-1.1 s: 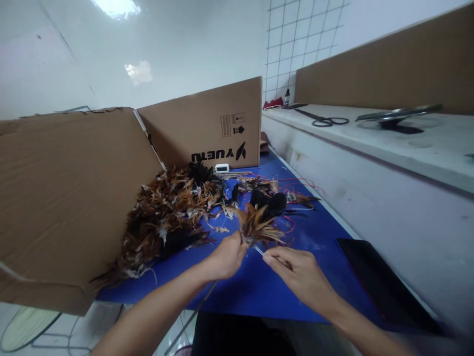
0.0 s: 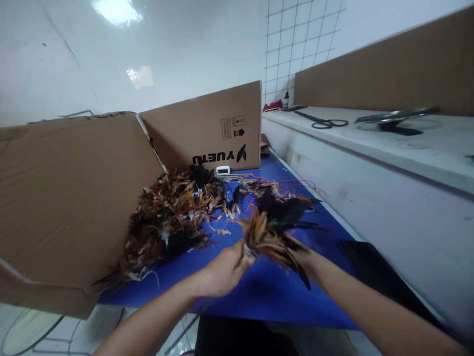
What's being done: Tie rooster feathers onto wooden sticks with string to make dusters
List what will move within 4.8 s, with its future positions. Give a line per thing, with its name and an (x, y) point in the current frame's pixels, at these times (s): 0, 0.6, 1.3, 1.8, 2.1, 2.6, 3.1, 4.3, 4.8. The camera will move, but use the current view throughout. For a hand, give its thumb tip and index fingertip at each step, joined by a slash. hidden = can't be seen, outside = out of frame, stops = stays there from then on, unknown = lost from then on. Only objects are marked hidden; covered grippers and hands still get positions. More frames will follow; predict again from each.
feather duster on wooden stick: (261, 240) (255, 236) (284, 284) (254, 237) (249, 235) (249, 236) (248, 233) (249, 235) (249, 239)
left hand: (253, 258)/(254, 260) (248, 254)/(249, 254) (267, 292)/(265, 287) (254, 254)/(249, 262) (248, 245)/(243, 253) (248, 243)/(245, 250) (245, 240)/(247, 244) (246, 237)/(249, 239) (244, 245)/(251, 244)
right hand: (259, 242)/(260, 250) (261, 253)/(260, 264) (266, 274)/(268, 272) (254, 246)/(262, 252) (251, 244)/(256, 250) (252, 245)/(254, 254) (247, 234)/(251, 241) (251, 238)/(254, 243) (250, 239)/(254, 246)

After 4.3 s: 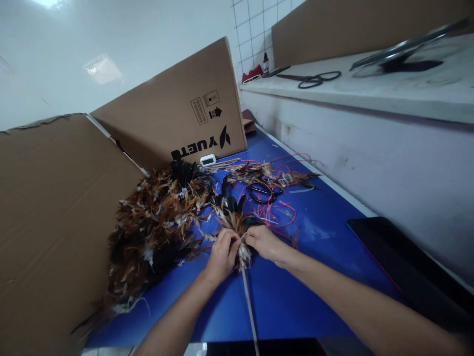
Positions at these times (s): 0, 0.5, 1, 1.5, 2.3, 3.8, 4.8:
feather duster on wooden stick: (241, 237) (242, 241) (240, 242) (236, 243) stops
left hand: (238, 241)/(242, 243) (238, 251)/(246, 247) (237, 246)/(244, 240) (236, 242)/(239, 243) (238, 247)/(237, 248) (237, 245)/(234, 246) (236, 248)/(231, 247)
right hand: (245, 239)/(249, 245) (244, 240)/(250, 248) (245, 243)/(246, 249) (243, 245)/(248, 252) (241, 247)/(244, 254) (242, 243)/(240, 250) (240, 252)/(241, 259)

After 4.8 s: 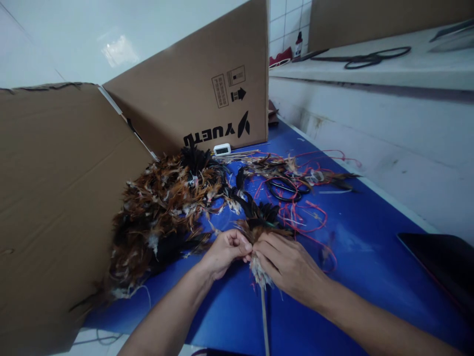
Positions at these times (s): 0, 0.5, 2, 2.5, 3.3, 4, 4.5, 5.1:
left hand: (255, 249)/(247, 246) (255, 251)/(248, 248) (253, 258)/(256, 257) (257, 263)/(258, 260) (253, 256)/(259, 254) (253, 255)/(258, 253) (255, 260)/(260, 258) (255, 260)/(259, 258)
right hand: (259, 254)/(259, 261) (262, 245)/(255, 249) (265, 240)/(261, 242) (264, 243)/(258, 248) (265, 246)/(257, 245) (266, 246)/(262, 248) (262, 243)/(262, 244) (265, 243)/(257, 243)

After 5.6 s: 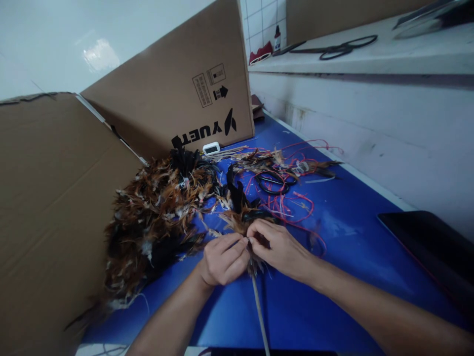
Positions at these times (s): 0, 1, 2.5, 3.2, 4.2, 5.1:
left hand: (247, 256)/(249, 253) (246, 256)/(249, 254) (236, 242)/(241, 243) (239, 246)/(250, 252) (245, 241)/(237, 237) (244, 243)/(243, 242)
right hand: (255, 238)/(251, 242) (255, 237)/(244, 233) (263, 239)/(259, 245) (261, 238)/(259, 243) (253, 240)/(252, 246) (251, 242)/(250, 248)

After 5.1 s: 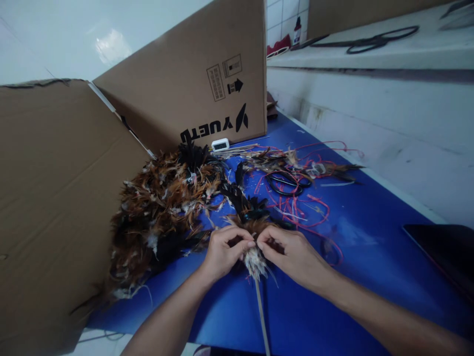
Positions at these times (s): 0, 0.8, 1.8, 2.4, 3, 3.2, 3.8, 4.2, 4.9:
right hand: (262, 243)/(260, 249) (261, 245)/(261, 255) (262, 239)/(256, 246) (262, 244)/(260, 251) (260, 248)/(260, 255) (260, 237)/(255, 241) stops

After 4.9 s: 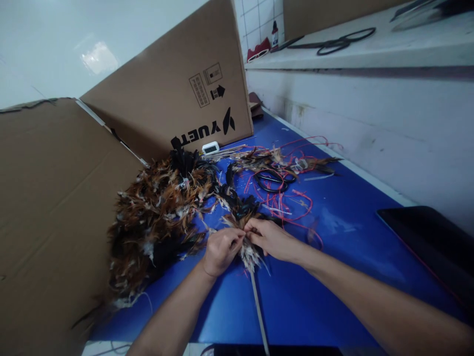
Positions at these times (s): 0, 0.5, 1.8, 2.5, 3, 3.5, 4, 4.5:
feather duster on wooden stick: (247, 237) (247, 237) (245, 237) (245, 237) (244, 235) (242, 232) (214, 218) (211, 211)
left hand: (241, 241)/(242, 242) (240, 241)/(244, 237) (238, 240)/(239, 236) (237, 234)/(225, 231) (237, 233)/(222, 228) (244, 238)/(247, 246) (215, 223)/(215, 226) (218, 232)/(236, 231)
right hand: (249, 234)/(246, 237) (251, 236)/(247, 237) (253, 236)/(251, 238) (252, 236)/(251, 238) (250, 234)/(251, 237) (247, 227)/(251, 231) (228, 268)/(232, 264) (221, 257)/(225, 267)

